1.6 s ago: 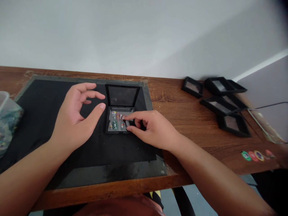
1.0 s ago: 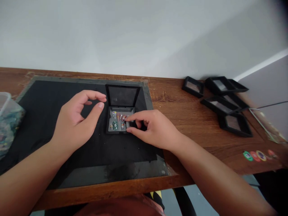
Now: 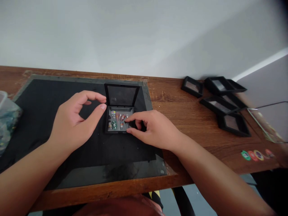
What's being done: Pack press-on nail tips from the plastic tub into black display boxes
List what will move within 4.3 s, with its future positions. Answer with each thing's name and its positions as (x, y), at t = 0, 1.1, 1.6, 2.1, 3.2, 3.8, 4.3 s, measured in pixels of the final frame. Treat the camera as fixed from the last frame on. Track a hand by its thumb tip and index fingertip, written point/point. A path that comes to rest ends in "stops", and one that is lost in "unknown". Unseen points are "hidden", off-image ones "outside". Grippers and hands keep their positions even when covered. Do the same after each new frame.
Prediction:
left hand: (102, 105)/(104, 101) (110, 112)/(101, 90) (111, 112)/(104, 93) (108, 108)/(105, 97) (109, 105)/(104, 93) stops
right hand: (129, 129)/(126, 123) (129, 128)/(127, 124) (129, 128)/(127, 123) (127, 128)/(125, 120) (120, 126)/(124, 122) (123, 124)/(125, 122) (133, 122)/(134, 122)

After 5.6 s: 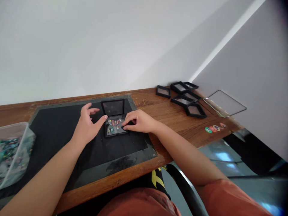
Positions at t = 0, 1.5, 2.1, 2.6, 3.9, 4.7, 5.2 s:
black display box with nail tips: (115, 120) (115, 120) (115, 120) (115, 121) (117, 127) stops
left hand: (106, 116)/(92, 103) (106, 118)/(103, 111) (106, 116)/(99, 105) (105, 117)/(105, 112) (115, 128)/(112, 115) (117, 141)/(114, 119) (117, 141)/(114, 118)
right hand: (124, 128)/(122, 127) (126, 126)/(121, 124) (124, 128)/(122, 125) (123, 117)/(125, 114) (128, 138)/(128, 132) (130, 139)/(129, 137) (127, 116)/(129, 117)

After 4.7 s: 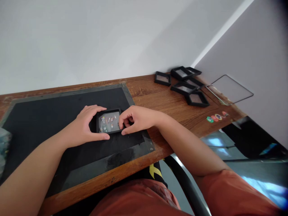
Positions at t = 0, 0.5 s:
right hand: (124, 134)/(123, 131) (119, 108)/(122, 108)

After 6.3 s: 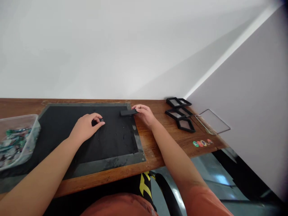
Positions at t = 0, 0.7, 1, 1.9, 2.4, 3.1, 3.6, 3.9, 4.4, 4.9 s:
black display box: (128, 113) (120, 131) (117, 133) (117, 130) (117, 133) (118, 135) (115, 131) (112, 132) (124, 108) (119, 118)
left hand: (104, 122)/(102, 120) (122, 144)/(120, 117) (119, 151)/(117, 117) (121, 145)/(113, 122) (120, 150)/(115, 120) (117, 151)/(118, 121) (110, 135)/(112, 115) (105, 133)/(114, 116) (103, 124)/(101, 115) (103, 125)/(103, 124)
right hand: (136, 109)/(137, 111) (128, 124)/(125, 108) (128, 130)/(125, 110) (118, 142)/(115, 110) (120, 151)/(110, 119) (122, 150)/(112, 121) (126, 145)/(115, 126) (124, 150)/(121, 136) (128, 121)/(131, 113) (125, 130)/(126, 120)

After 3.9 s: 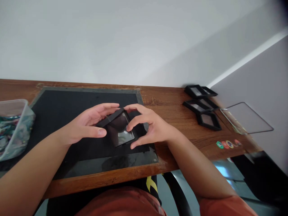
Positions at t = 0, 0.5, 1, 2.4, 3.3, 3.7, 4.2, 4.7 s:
black display box: (118, 128) (134, 96) (126, 108) (115, 120) stops
silvery press-on nail tip: (107, 112) (107, 112) (107, 112) (109, 115) (109, 119) stops
silvery press-on nail tip: (103, 115) (103, 115) (103, 115) (103, 115) (103, 115) (99, 114) (109, 128) (116, 126)
left hand: (109, 131)/(120, 106) (106, 115)/(105, 104) (107, 115)/(107, 114) (112, 114)/(107, 120) (101, 115)/(100, 109) (102, 113)/(102, 114) (114, 124)/(115, 123) (109, 122)/(106, 112)
right hand: (134, 152)/(130, 134) (138, 114)/(143, 102) (133, 123)/(134, 111) (126, 129)/(123, 120) (126, 126)/(124, 119) (118, 132)/(117, 129) (115, 128)/(116, 124) (120, 123)/(120, 125)

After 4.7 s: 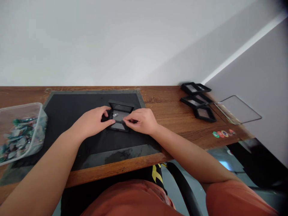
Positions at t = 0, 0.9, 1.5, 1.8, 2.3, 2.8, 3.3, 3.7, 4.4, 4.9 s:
silvery press-on nail tip: (123, 121) (122, 116) stops
left hand: (114, 120)/(111, 111) (118, 126)/(116, 119) (117, 119)/(117, 115) (119, 119)/(118, 116) (120, 117)/(118, 115) (119, 117)/(118, 114) (119, 118)/(116, 117) (119, 120)/(115, 117) (118, 118)/(116, 115) (119, 118)/(117, 116)
right hand: (125, 119)/(124, 121) (122, 120)/(121, 120) (122, 120)/(120, 117) (122, 120)/(121, 116) (123, 118)/(121, 115) (122, 118)/(121, 116) (122, 121)/(121, 116) (122, 119)/(121, 117) (123, 118)/(120, 114) (122, 118)/(119, 115)

